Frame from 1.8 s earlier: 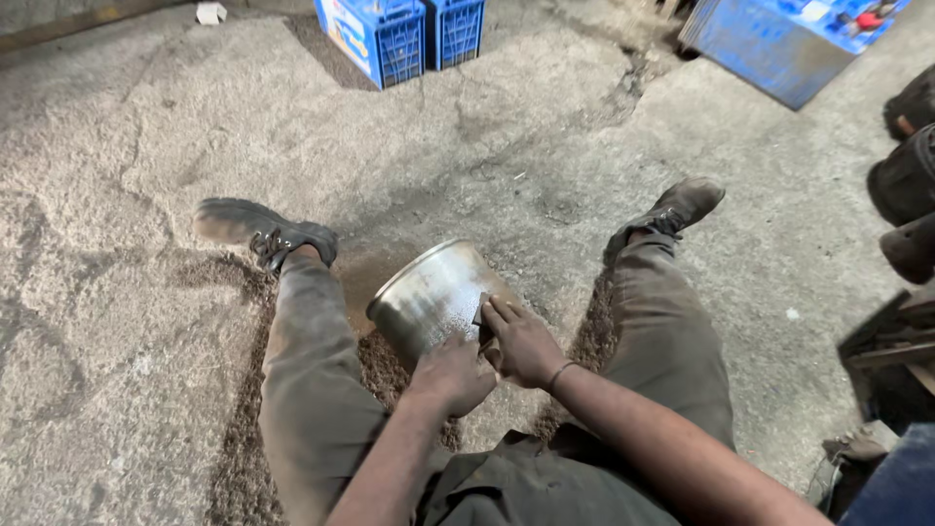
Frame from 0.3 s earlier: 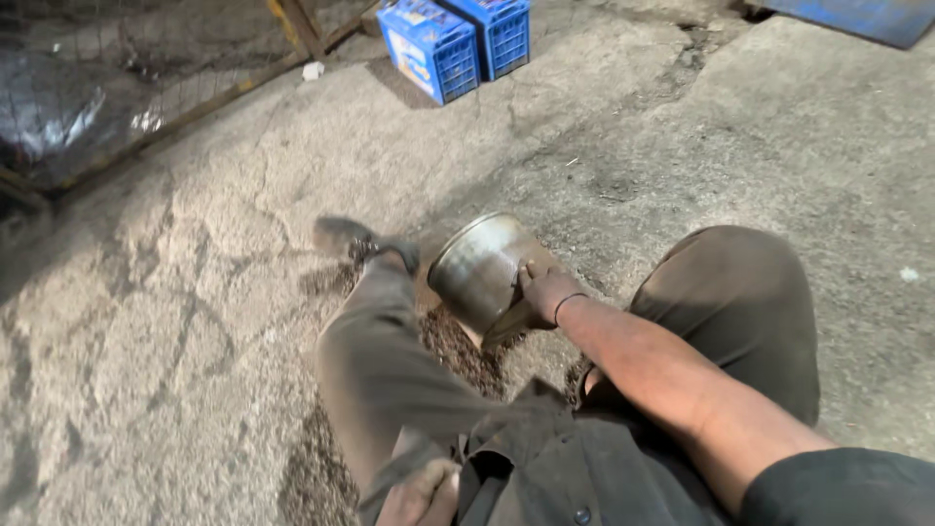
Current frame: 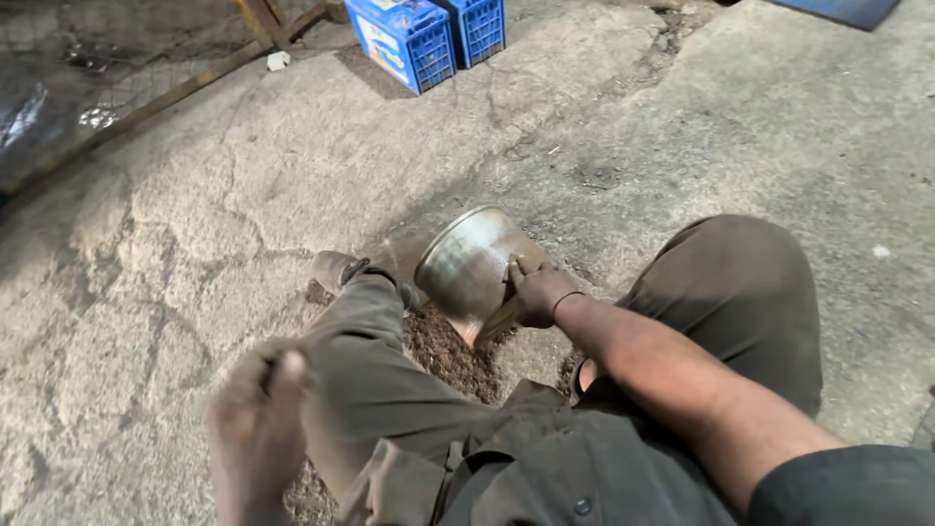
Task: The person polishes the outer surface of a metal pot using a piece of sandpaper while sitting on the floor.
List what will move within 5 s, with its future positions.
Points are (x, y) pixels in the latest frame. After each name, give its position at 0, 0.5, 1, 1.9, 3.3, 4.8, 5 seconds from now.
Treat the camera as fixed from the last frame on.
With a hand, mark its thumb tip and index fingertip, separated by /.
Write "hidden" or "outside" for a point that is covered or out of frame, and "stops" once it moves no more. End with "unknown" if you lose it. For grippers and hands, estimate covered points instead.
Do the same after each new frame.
metal pot: (478, 273) (486, 275) (480, 282) (494, 299) (479, 307) stops
left hand: (283, 372)/(302, 374) (104, 502)/(142, 501) (441, 187)/(433, 214) (473, 254)/(474, 275) (489, 244)/(473, 271) (479, 243)/(467, 278) (478, 242)/(456, 264)
right hand: (515, 319)/(514, 261) (519, 313)/(515, 263) (529, 331)/(523, 276) (528, 326)/(517, 272) (510, 358)/(506, 289) (514, 358)/(502, 282) (506, 348)/(502, 276)

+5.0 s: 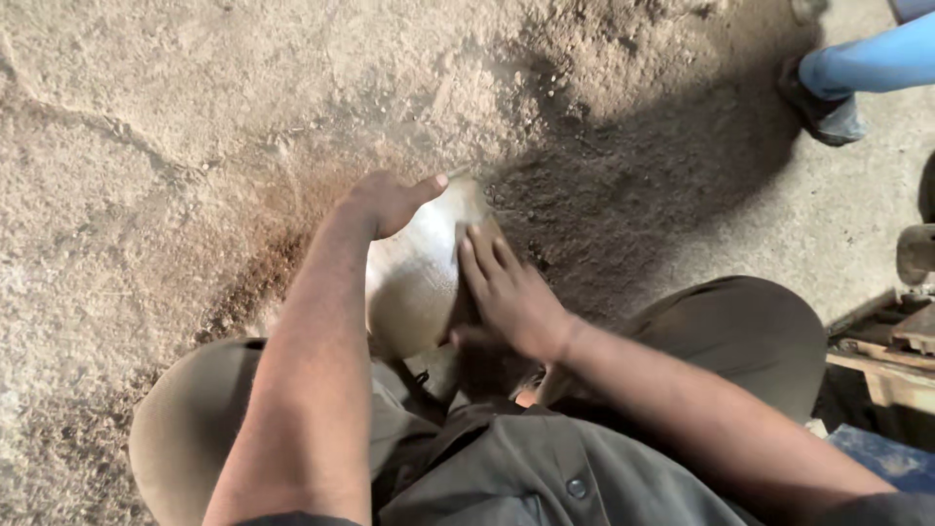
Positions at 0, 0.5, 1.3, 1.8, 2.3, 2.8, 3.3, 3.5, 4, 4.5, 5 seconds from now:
metal pot: (421, 267) (415, 268) (416, 265) (413, 262) (413, 258) (430, 249) (430, 244) (428, 244) (429, 245) (426, 248) (420, 252)
piece of sandpaper: (467, 240) (454, 221) (460, 264) (453, 246) (445, 237) (456, 231) (459, 257) (467, 265) (452, 254) (441, 239) (438, 234)
left hand: (442, 176)/(391, 183) (445, 178)/(398, 179) (436, 172)/(406, 202) (440, 171)/(409, 189) (434, 164)/(406, 198) (415, 152)/(399, 186) (423, 152)/(402, 195) (422, 152)/(403, 187) (427, 154)/(406, 186) (427, 157)/(407, 185) (422, 157)/(403, 179)
right hand: (458, 345)/(469, 241) (447, 328)/(464, 225) (461, 362)/(456, 266) (460, 343)/(457, 255) (458, 333)/(455, 248) (463, 326)/(465, 239) (459, 345)/(446, 257) (466, 345)/(450, 266) (465, 338)/(446, 262) (451, 335)/(438, 248) (448, 329)/(438, 247)

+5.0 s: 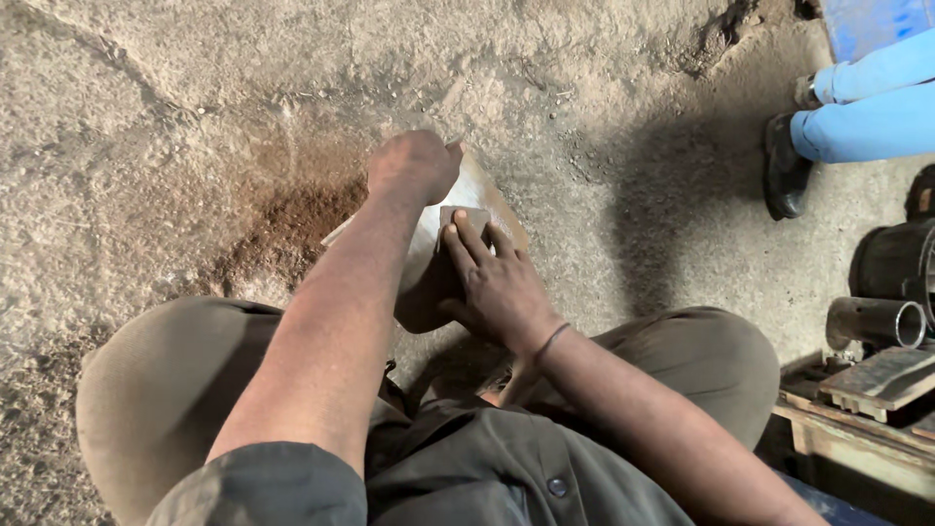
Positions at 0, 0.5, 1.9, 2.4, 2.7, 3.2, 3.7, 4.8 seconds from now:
piece of sandpaper: (463, 222) (460, 225) (450, 224) (445, 226) (472, 268) (458, 253) (454, 246) (465, 264)
right hand: (454, 317)/(461, 235) (453, 317)/(455, 236) (452, 309)/(445, 236) (467, 302)/(440, 238) (481, 336)/(455, 273) (472, 326)/(448, 263) (462, 338)/(448, 265) (470, 321)/(438, 261)

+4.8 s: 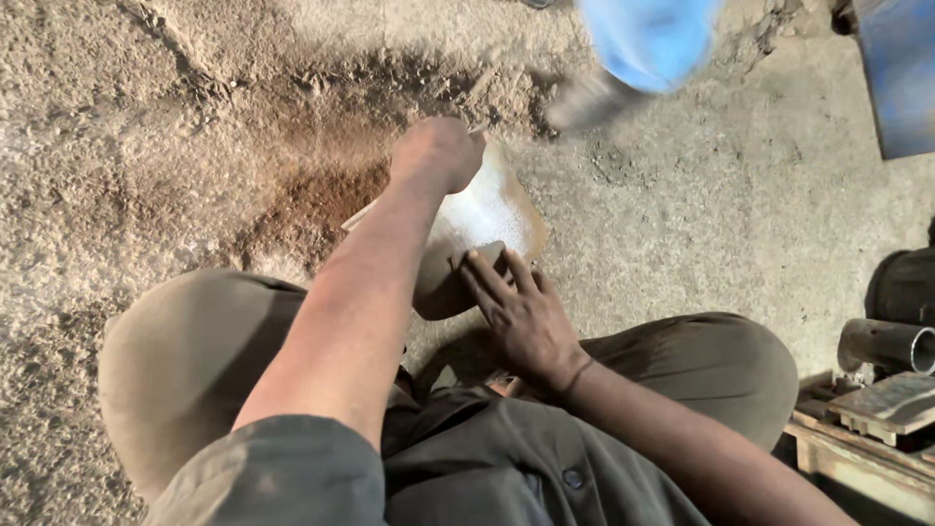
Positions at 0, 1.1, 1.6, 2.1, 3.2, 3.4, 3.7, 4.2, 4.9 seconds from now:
piece of sandpaper: (479, 259) (488, 260) (478, 244) (465, 223) (494, 277) (461, 226) (491, 268) (489, 259) (476, 235)
left hand: (479, 134)/(455, 153) (485, 138)/(458, 160) (482, 145)/(458, 176) (482, 143)/(455, 162) stops
right hand: (479, 316)/(453, 253) (477, 309)/(463, 248) (477, 297)/(456, 247) (480, 295)/(455, 243) (467, 331)/(462, 266) (471, 301)/(454, 243) (479, 304)/(459, 256) (474, 329)/(471, 260) (463, 309)/(460, 239)

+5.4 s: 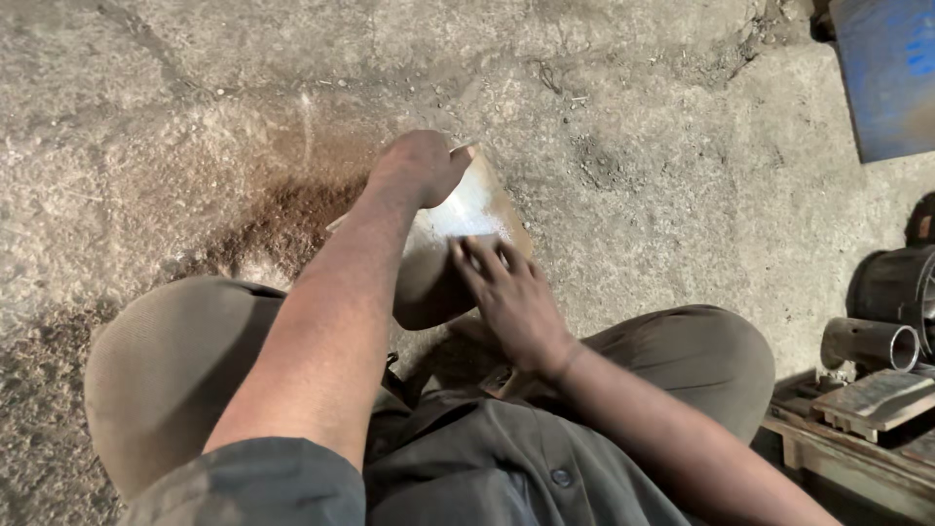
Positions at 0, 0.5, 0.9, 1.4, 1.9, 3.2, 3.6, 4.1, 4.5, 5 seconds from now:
piece of sandpaper: (473, 247) (481, 260) (471, 233) (468, 236) (476, 241) (476, 220) (490, 266) (482, 255) (496, 279) (494, 271)
left hand: (470, 152)/(438, 172) (475, 151)/(445, 168) (478, 155)/(446, 165) (471, 149)/(444, 165) (469, 151)/(440, 164) (461, 154)/(429, 145) (452, 158)/(448, 163) (462, 143)/(436, 162) (471, 141)/(440, 167) (472, 142)/(445, 171)
right hand: (451, 322)/(453, 241) (459, 332)/(463, 253) (451, 308)/(457, 231) (457, 302)/(454, 231) (455, 309)/(460, 234) (451, 300)/(468, 222) (461, 338)/(476, 259) (465, 318)/(464, 245) (488, 332)/(474, 266) (471, 339)/(473, 263)

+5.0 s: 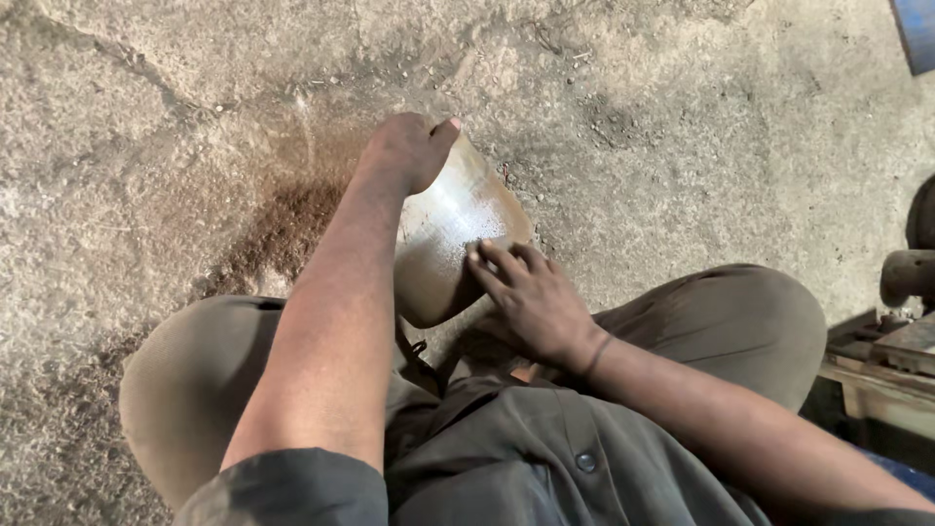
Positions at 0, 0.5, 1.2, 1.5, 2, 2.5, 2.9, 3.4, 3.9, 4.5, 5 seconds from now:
metal pot: (446, 228) (448, 223) (441, 235) (445, 231) (444, 230) (446, 231) (443, 225) (439, 226) (433, 232) stops
piece of sandpaper: (488, 253) (484, 251) (460, 197) (497, 252) (484, 248) (483, 244) (492, 264) (485, 258) (474, 249) (456, 223) (450, 236)
right hand: (475, 324)/(465, 248) (476, 316)/(461, 246) (444, 277)/(453, 195) (485, 329)/(481, 248) (472, 323)/(468, 243) (471, 315)/(468, 239) (486, 334)/(474, 260) (476, 329)/(469, 256) (477, 323)/(462, 250) (450, 304)/(448, 227) (454, 319)/(443, 244)

